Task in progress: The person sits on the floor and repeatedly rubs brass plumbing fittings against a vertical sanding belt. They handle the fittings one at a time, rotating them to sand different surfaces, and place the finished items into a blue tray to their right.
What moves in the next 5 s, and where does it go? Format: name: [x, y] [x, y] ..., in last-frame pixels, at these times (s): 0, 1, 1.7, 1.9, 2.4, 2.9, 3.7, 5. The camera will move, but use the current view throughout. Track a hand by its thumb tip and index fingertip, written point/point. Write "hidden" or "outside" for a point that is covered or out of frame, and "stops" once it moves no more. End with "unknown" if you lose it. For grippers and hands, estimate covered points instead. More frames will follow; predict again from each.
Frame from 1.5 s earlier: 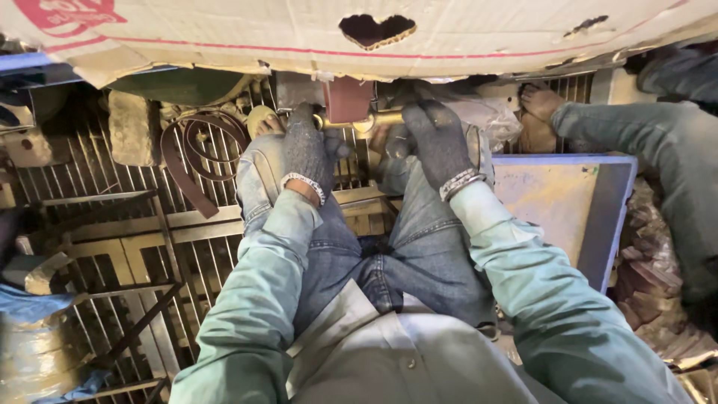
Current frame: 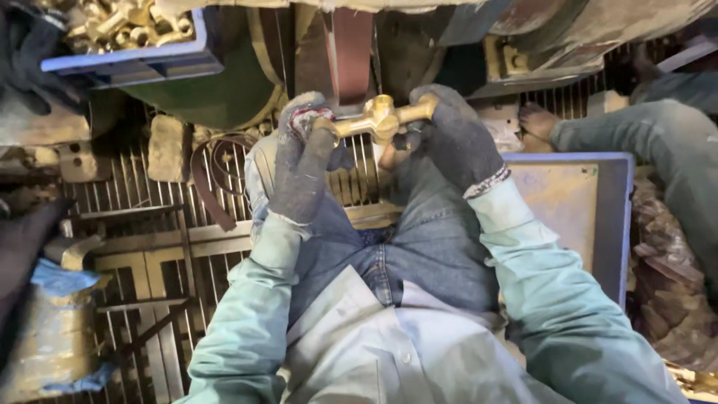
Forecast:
brass cross-shaped plumbing fitting: [381, 119] [343, 108] [345, 110] [345, 115] [344, 114] [357, 171] [389, 146] [376, 106]
left hand: [326, 123]/[319, 100] [308, 105]/[305, 103] [305, 96]/[306, 106] [304, 96]/[309, 114] [304, 98]/[310, 113] [314, 160]/[317, 152] [333, 132]/[347, 138] [326, 92]/[336, 101]
right hand: [423, 118]/[420, 107] [370, 129]/[367, 112] [389, 129]/[374, 110] [392, 140]/[391, 139] [389, 134]/[377, 124] [407, 176]/[401, 152] [436, 139]/[413, 148] [411, 108]/[406, 90]

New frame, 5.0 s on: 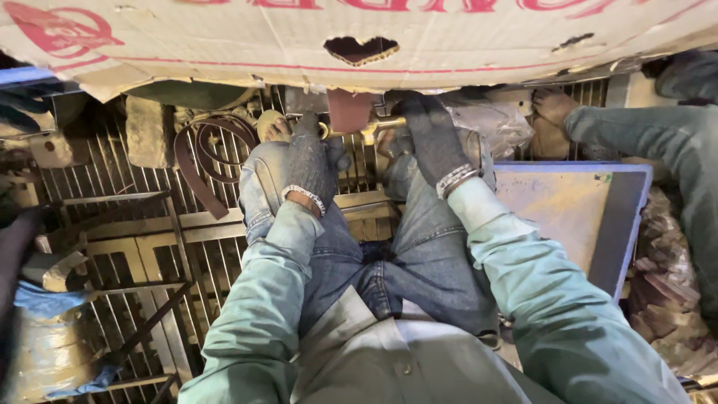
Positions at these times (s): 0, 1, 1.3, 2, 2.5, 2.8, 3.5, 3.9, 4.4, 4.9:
brass cross-shaped plumbing fitting: [368, 127] [389, 162] [356, 165] [341, 135] [335, 132] [331, 129] [379, 217] [386, 197] [369, 131] [370, 132]
left hand: [311, 114]/[322, 123] [342, 193]/[315, 148] [311, 170]/[306, 149] [303, 144]/[297, 134] [288, 122]/[291, 136] [284, 115]/[293, 131] [320, 219]/[325, 200] [374, 222]/[370, 189] [361, 142]/[358, 145] [360, 141]/[358, 143]
right hand: [406, 128]/[401, 108] [423, 156]/[434, 134] [403, 132]/[388, 140] [362, 156]/[365, 141] [386, 159]/[372, 138] [383, 148]/[377, 148] [397, 243]/[406, 188] [393, 216]/[391, 177] [372, 138]/[368, 134] [380, 123]/[375, 126]

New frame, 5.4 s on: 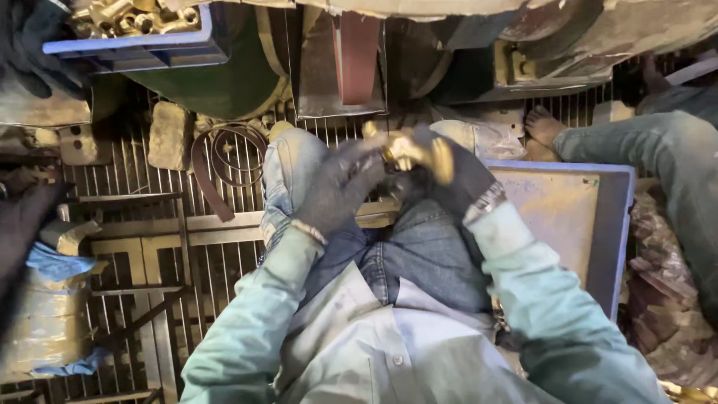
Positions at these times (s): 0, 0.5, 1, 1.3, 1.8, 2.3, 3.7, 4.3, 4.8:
brass cross-shaped plumbing fitting: [403, 150] [387, 161] [366, 123] [363, 120] [361, 122] [368, 124] [356, 123] [338, 181] hidden
left hand: [379, 159]/[379, 147] [335, 140]/[347, 156] [320, 97]/[331, 119] [318, 95]/[325, 114] [313, 94]/[322, 114] [323, 102]/[333, 119] [312, 102]/[323, 122] [282, 144]/[288, 129] [176, 55]/[194, 64]
right hand: [415, 142]/[396, 155] [435, 140]/[412, 144] [387, 129]/[396, 122] [389, 131]/[390, 117] [391, 124]/[390, 117] [397, 114]/[397, 123] [385, 116]/[385, 129] [375, 214]/[380, 180] [361, 185]/[365, 172]

